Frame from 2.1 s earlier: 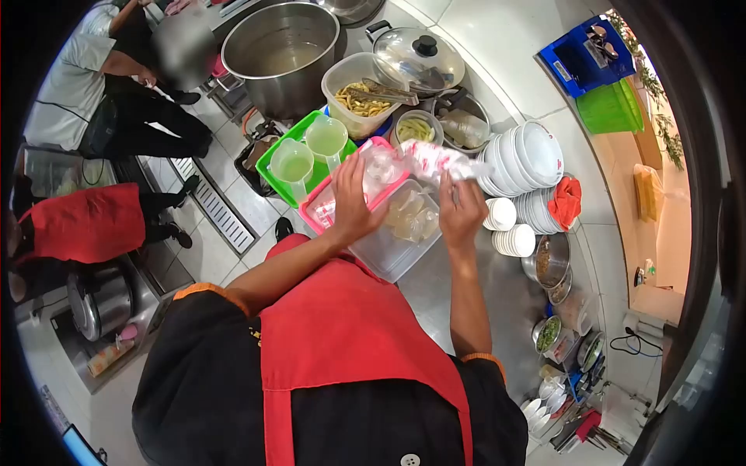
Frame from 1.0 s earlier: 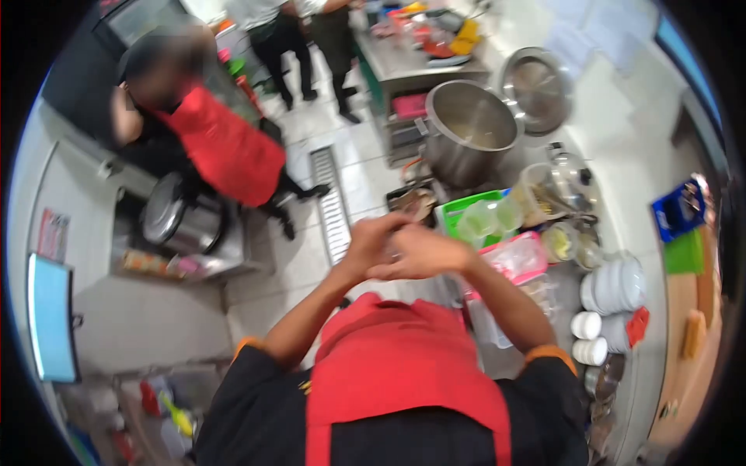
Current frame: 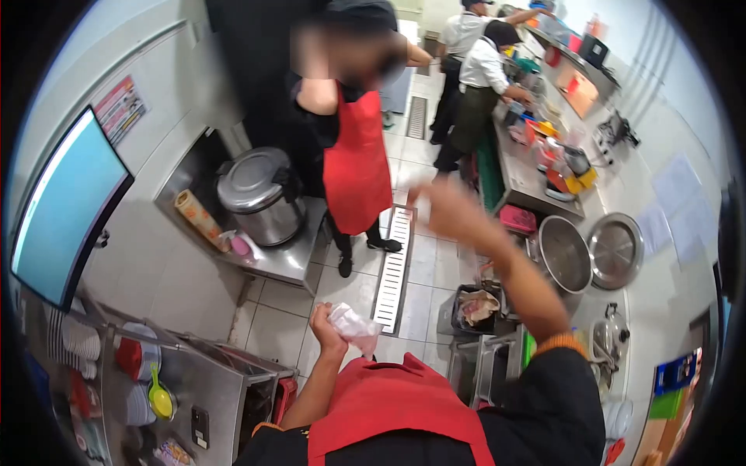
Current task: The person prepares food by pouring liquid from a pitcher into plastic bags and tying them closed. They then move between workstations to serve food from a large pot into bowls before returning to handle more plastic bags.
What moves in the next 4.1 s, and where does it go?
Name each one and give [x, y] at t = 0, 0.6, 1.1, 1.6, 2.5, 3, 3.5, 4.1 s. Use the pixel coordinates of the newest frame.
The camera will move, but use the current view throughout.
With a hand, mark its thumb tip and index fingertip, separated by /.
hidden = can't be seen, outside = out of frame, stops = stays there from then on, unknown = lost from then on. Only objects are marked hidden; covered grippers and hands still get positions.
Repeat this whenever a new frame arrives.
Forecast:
pack of plastic bags with pink print: [353, 327] [411, 304] [444, 238] [380, 256] [407, 272] [456, 338] [468, 344] [479, 348]
left hand: [326, 307]/[329, 309] [406, 298]/[407, 298] [437, 234]/[441, 228] [378, 255]/[377, 252] [407, 267]/[404, 266] [456, 343]/[448, 334] [480, 367]/[482, 362] [489, 363]/[484, 342]
right hand: [405, 221]/[408, 196] [430, 306]/[426, 293] [457, 235]/[458, 227] [496, 133]/[482, 120] [417, 268]/[421, 259] [462, 343]/[467, 341] [480, 351]/[481, 345] [509, 363]/[515, 340]

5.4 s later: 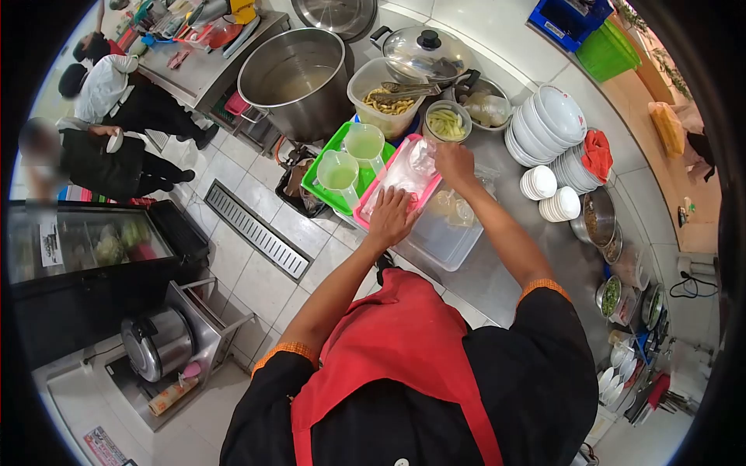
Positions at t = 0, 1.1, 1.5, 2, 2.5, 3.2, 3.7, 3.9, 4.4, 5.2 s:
small clear plastic bag: hidden [355, 385] [330, 371] [372, 346] [387, 307] [379, 322] [356, 303] [351, 299] [347, 310] [96, 246]
left hand: [418, 209]/[408, 190] [332, 395]/[333, 391] [307, 395]/[304, 391] [364, 352]/[364, 351] [387, 320]/[385, 319] [377, 333]/[377, 325] [353, 298]/[344, 306] [351, 298]/[343, 301] [336, 298]/[346, 300] [104, 252]/[97, 248]
right hand: [440, 154]/[442, 155] [378, 365]/[373, 355] [369, 357]/[372, 350] [378, 353]/[381, 351] [395, 301]/[394, 309] [372, 302]/[379, 309] [369, 301]/[369, 306] [366, 306]/[368, 309] [413, 329]/[410, 320] [359, 221]/[376, 192]

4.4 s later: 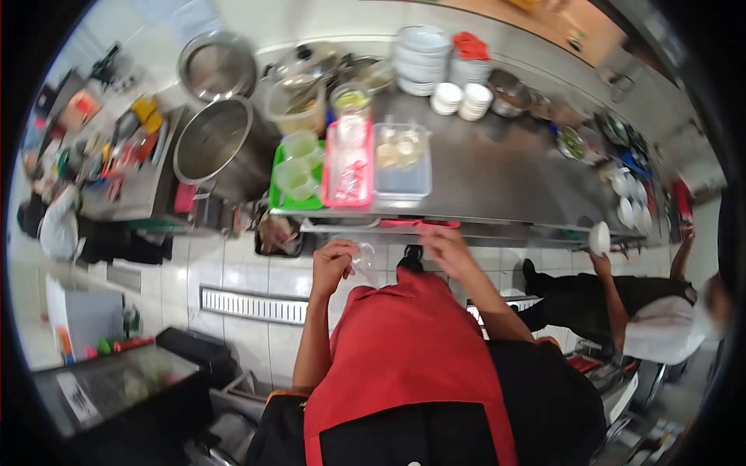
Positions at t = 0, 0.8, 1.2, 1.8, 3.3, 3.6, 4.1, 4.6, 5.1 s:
small clear plastic bag: [362, 261] [114, 341] [201, 209] [217, 154] [251, 125] [254, 122] [255, 117] [238, 111] [219, 109]
translucent plastic pitcher: [294, 178] [294, 178] [297, 178] [239, 149] [284, 95] [286, 90] [289, 82] [293, 128] [303, 175]
left hand: [347, 257]/[356, 253] [124, 342]/[116, 343] [202, 214]/[194, 208] [216, 157]/[220, 139] [253, 108]/[267, 95] [253, 101]/[269, 88] [255, 98]/[272, 85] [234, 100]/[251, 85] [211, 104]/[232, 82]
right hand: [426, 242]/[419, 238] [328, 186]/[328, 166] [306, 179]/[311, 188] [245, 137]/[249, 131] [260, 67]/[267, 65] [257, 60]/[267, 57] [256, 53]/[266, 50] [305, 131]/[312, 138] [309, 184]/[325, 178]

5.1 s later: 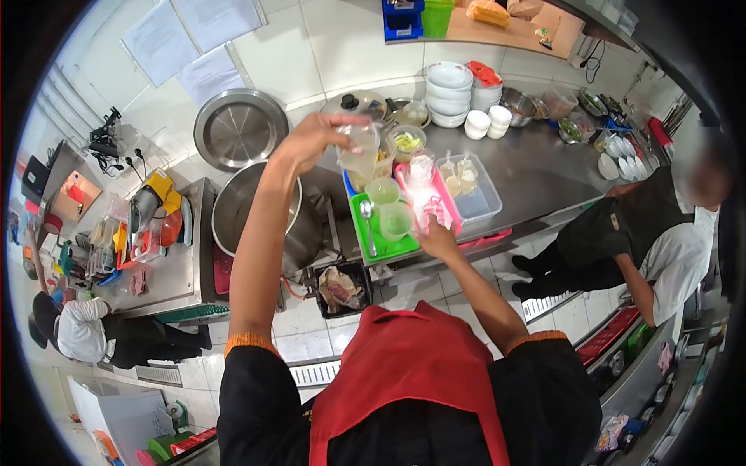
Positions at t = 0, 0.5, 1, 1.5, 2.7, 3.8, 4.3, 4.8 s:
small clear plastic bag: [359, 154] [428, 222] [454, 299] [472, 243] [424, 194] hidden hidden [473, 358]
left hand: [353, 148]/[367, 125] [429, 237]/[430, 220] [445, 291]/[441, 288] [428, 216]/[428, 213] [423, 183]/[423, 181] [515, 258]/[513, 237] [499, 314]/[486, 305] [474, 343]/[467, 343]
right hand: [414, 226]/[423, 217] [436, 229]/[440, 230] [460, 285]/[458, 284] [466, 228]/[456, 226] [421, 170]/[423, 153] [501, 251]/[494, 252] [496, 314]/[487, 315] [485, 343]/[483, 344]

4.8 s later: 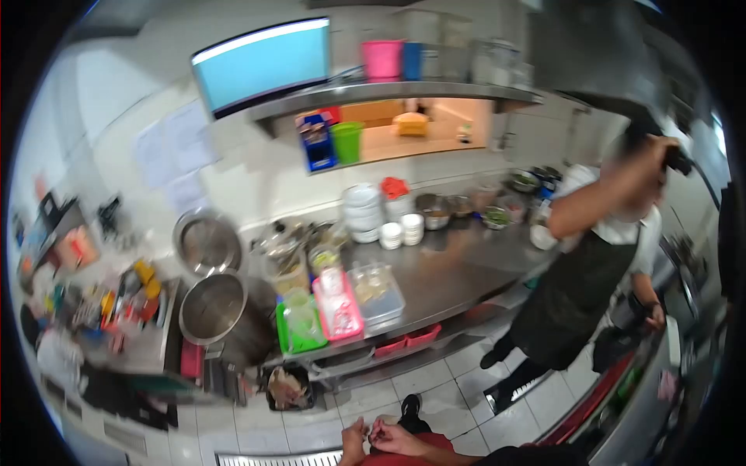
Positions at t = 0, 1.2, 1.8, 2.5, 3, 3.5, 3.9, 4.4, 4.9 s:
small clear plastic bag: [368, 436] [446, 351] [460, 310] [436, 303] [435, 285] [440, 283] [438, 279] [440, 285] [444, 290]
left hand: [366, 421]/[366, 423] [450, 336]/[447, 339] [462, 299]/[464, 301] [435, 289]/[438, 292] [438, 280]/[435, 280] [440, 278]/[441, 277] [438, 275]/[436, 272] [441, 280]/[437, 281] [441, 278]/[440, 272]
right hand: [379, 422]/[377, 423] [448, 337]/[450, 339] [470, 298]/[467, 301] [444, 283]/[442, 286] [441, 273]/[441, 276] [439, 267]/[438, 267] stops

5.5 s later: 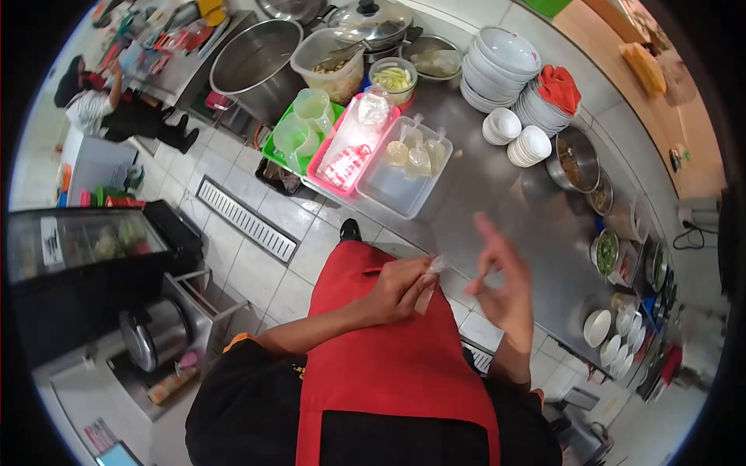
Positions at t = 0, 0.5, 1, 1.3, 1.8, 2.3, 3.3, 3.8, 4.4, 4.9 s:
pack of plastic bags with pink print: [346, 165] [346, 165] [346, 165] [342, 160] [344, 150] [310, 222] [254, 193] [274, 191] [310, 226] [325, 176]
small clear plastic bag: [428, 285] [396, 219] [407, 158] [416, 182] stops
small clear plastic bag: hidden hidden hidden hidden hidden hidden hidden hidden [318, 230] [382, 310]
left hand: [432, 280]/[428, 283] [391, 185]/[399, 175] [360, 179]/[358, 176] [328, 176]/[333, 192] [283, 188]/[284, 199] [248, 137]/[251, 133] [258, 199]/[250, 188] [263, 183]/[262, 170] [295, 228]/[299, 224] [335, 150]/[337, 154]
right hand: [476, 262]/[477, 242] [398, 157]/[390, 172] [378, 148]/[382, 137] [356, 153]/[358, 150] [348, 148]/[349, 146] [322, 234]/[322, 223] [256, 210]/[254, 206] [279, 207]/[277, 203] [330, 232]/[329, 226] [429, 306]/[417, 300]

